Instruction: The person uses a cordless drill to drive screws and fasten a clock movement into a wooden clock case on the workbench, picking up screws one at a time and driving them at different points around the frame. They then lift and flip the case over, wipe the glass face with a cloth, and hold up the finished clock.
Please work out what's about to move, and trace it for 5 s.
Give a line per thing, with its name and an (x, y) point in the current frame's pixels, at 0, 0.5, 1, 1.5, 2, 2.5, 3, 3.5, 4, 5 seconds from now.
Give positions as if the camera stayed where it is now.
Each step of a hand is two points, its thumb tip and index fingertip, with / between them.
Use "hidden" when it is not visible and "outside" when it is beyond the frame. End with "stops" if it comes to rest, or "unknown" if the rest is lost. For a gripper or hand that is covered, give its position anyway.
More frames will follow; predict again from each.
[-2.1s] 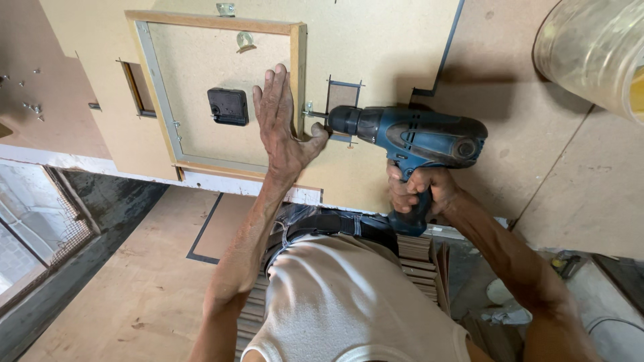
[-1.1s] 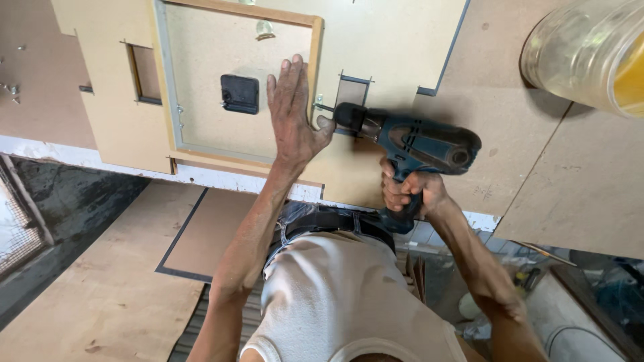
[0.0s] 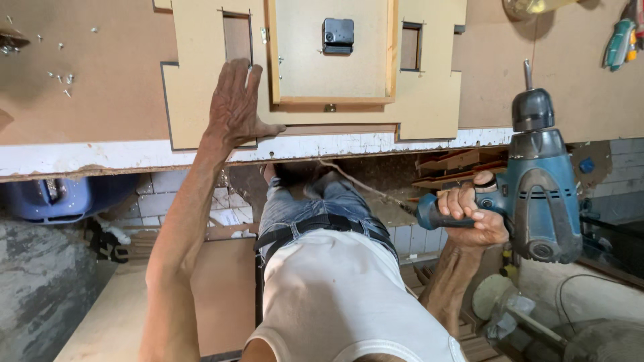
blue power drill: (539, 186) (518, 212) (518, 236) (505, 253) (513, 255) (516, 240) (518, 232) (512, 229) (505, 238) (456, 235)
wooden clock case: (337, 36) (342, 34) (372, 49) (374, 41) stops
left hand: (284, 132)/(253, 67) (363, 139)/(325, 116) (401, 196)/(399, 146) (372, 82)/(390, 66) (388, 95)/(410, 94) (389, 96)/(400, 97) (334, 72)/(330, 77) (339, 88)/(336, 94) (337, 93)/(333, 94) (300, 110)/(303, 105)
right hand: (481, 216)/(478, 186) (467, 238)/(466, 207) (472, 254)/(475, 225) (456, 266)/(464, 236) (461, 263)/(469, 237) (466, 253)/(474, 226) (469, 247)/(474, 222) (461, 245)/(467, 219) (455, 250)/(463, 226) (413, 256)/(419, 226)

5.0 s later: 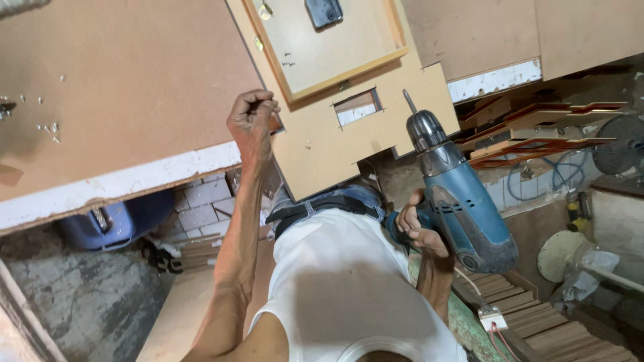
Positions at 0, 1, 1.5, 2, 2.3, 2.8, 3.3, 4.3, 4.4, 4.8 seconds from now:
blue power drill: (458, 201) (448, 209) (394, 203) (414, 209) (411, 210) (405, 211) (386, 220) (379, 211) (377, 203) (364, 183)
small silver screw: (274, 109) (316, 143) (317, 115) (325, 121) (327, 129) (328, 125) (305, 113) (349, 114) (346, 109) (331, 96)
left hand: (268, 103)/(270, 96) (313, 147)/(313, 139) (314, 116)/(314, 112) (321, 118)/(324, 114) (325, 126)/(326, 122) (326, 124)/(329, 121) (302, 108)/(305, 109) (327, 120)/(347, 61) (331, 121)/(352, 62) (337, 122)/(354, 64)
right hand: (414, 232)/(415, 198) (408, 236)/(413, 203) (401, 216)/(374, 210) (397, 248)/(385, 219) (424, 221)/(383, 221) (433, 217)/(384, 220) (350, 257)/(349, 220) (344, 236)/(344, 209) (343, 224)/(341, 200) (336, 206)/(331, 184)

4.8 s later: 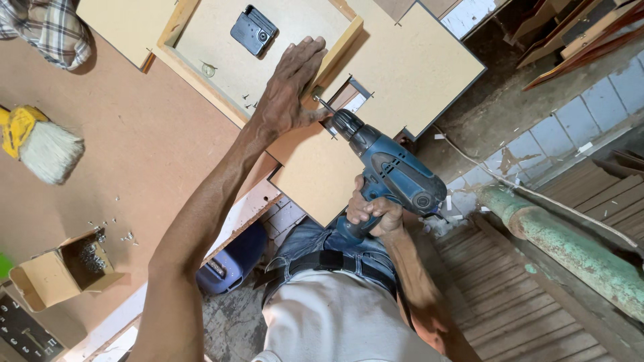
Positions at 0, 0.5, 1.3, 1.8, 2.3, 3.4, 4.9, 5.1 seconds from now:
blue power drill: (394, 171) (394, 167) (394, 167) (394, 167) (395, 166) (527, 169) (527, 123) (527, 120)
wooden clock case: (254, 31) (254, 31) (254, 31) (254, 31) (254, 31) (264, 22) (245, 23) (246, 23)
left hand: (337, 121)/(324, 50) (328, 111)/(323, 55) (327, 110)/(325, 56) (328, 106)/(327, 58) (327, 104)/(329, 58) (333, 131)/(311, 99) (284, 114)/(267, 101) (308, 62)/(310, 42)
right hand: (372, 209)/(359, 187) (374, 205)/(359, 185) (375, 205)/(367, 192) (371, 206)/(365, 193) (374, 203)/(365, 188) (478, 214)/(471, 170) (478, 177)/(464, 136) (477, 178)/(463, 135)

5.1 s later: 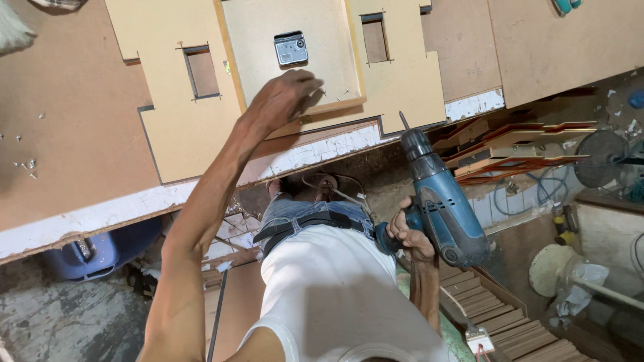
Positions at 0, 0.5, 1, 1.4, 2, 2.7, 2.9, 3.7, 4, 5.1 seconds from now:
blue power drill: (443, 207) (449, 225) (443, 217) (422, 214) (409, 215) (396, 219) (397, 219) (400, 228) (413, 233) (310, 216)
small silver screw: hidden hidden hidden (307, 73) (297, 75) (325, 121) (326, 123) (332, 135) (337, 137) (292, 130)
left hand: (312, 99)/(320, 86) (329, 100)/(338, 102) (303, 83)/(312, 79) (300, 80)/(306, 74) (292, 75)/(298, 70) (320, 118)/(323, 116) (322, 121)/(325, 119) (330, 133)/(334, 116) (316, 137)/(319, 77) (298, 153)/(316, 100)
right hand: (403, 234)/(402, 202) (406, 244)/(411, 214) (399, 241)/(403, 210) (384, 244)/(384, 208) (370, 249)/(373, 212) (363, 254)/(362, 220) (364, 254)/(362, 221) (366, 261)/(366, 230) (379, 269)/(369, 238) (276, 233)/(281, 213)

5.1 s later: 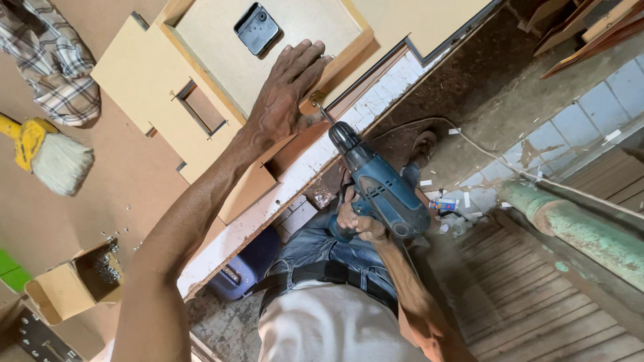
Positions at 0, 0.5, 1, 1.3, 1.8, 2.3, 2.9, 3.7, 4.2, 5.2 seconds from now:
blue power drill: (382, 189) (376, 188) (377, 187) (380, 187) (380, 190) (378, 190) (378, 189) (478, 155) (540, 131) (482, 148)
small silver screw: (319, 49) (319, 49) (319, 49) (319, 49) (319, 49) (319, 49) (319, 49) hidden hidden (325, 117)
left hand: (334, 128)/(326, 56) (322, 116)/(324, 58) (321, 118)/(326, 60) (329, 122)/(327, 62) (325, 123)/(329, 68) (326, 119)/(329, 64) (324, 119)/(332, 68) (310, 68)/(316, 40) (302, 44)/(303, 39) (319, 124)/(326, 111)
right hand: (351, 223)/(349, 199) (345, 221)/(339, 196) (348, 218)/(342, 194) (351, 220)/(345, 199) (350, 220)/(346, 204) (348, 221)/(347, 205) (349, 222)/(344, 205) (438, 204)/(433, 168) (488, 186)/(477, 146) (452, 211)/(434, 175)

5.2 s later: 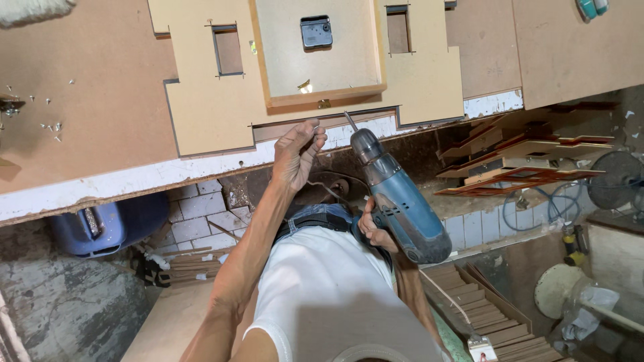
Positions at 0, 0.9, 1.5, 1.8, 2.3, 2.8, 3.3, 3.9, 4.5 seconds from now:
blue power drill: (402, 203) (400, 214) (402, 214) (405, 217) (409, 218) (418, 220) (413, 214) stops
brass hanger bracket: (305, 86) (305, 86) (305, 86) (305, 86) (307, 86) (301, 79) (305, 67) (308, 72) (310, 76)
small silver screw: (318, 126) (333, 117) (337, 117) (343, 121) (354, 117) (374, 118) (366, 113) stops
left hand: (307, 128)/(316, 124) (326, 118)/(336, 118) (332, 117)/(342, 117) (338, 118)/(347, 120) (307, 83)/(314, 76) (297, 75)/(289, 74) (300, 65)/(302, 64) (298, 67)/(302, 64) (303, 72)/(304, 71)
right hand: (366, 235)/(366, 207) (364, 241)/(367, 215) (364, 242)/(367, 214) (369, 243)/(370, 216) (371, 244)/(372, 216) (378, 243)/(381, 214) (373, 240)/(376, 210) (376, 239)/(380, 208) (377, 236)/(379, 205)

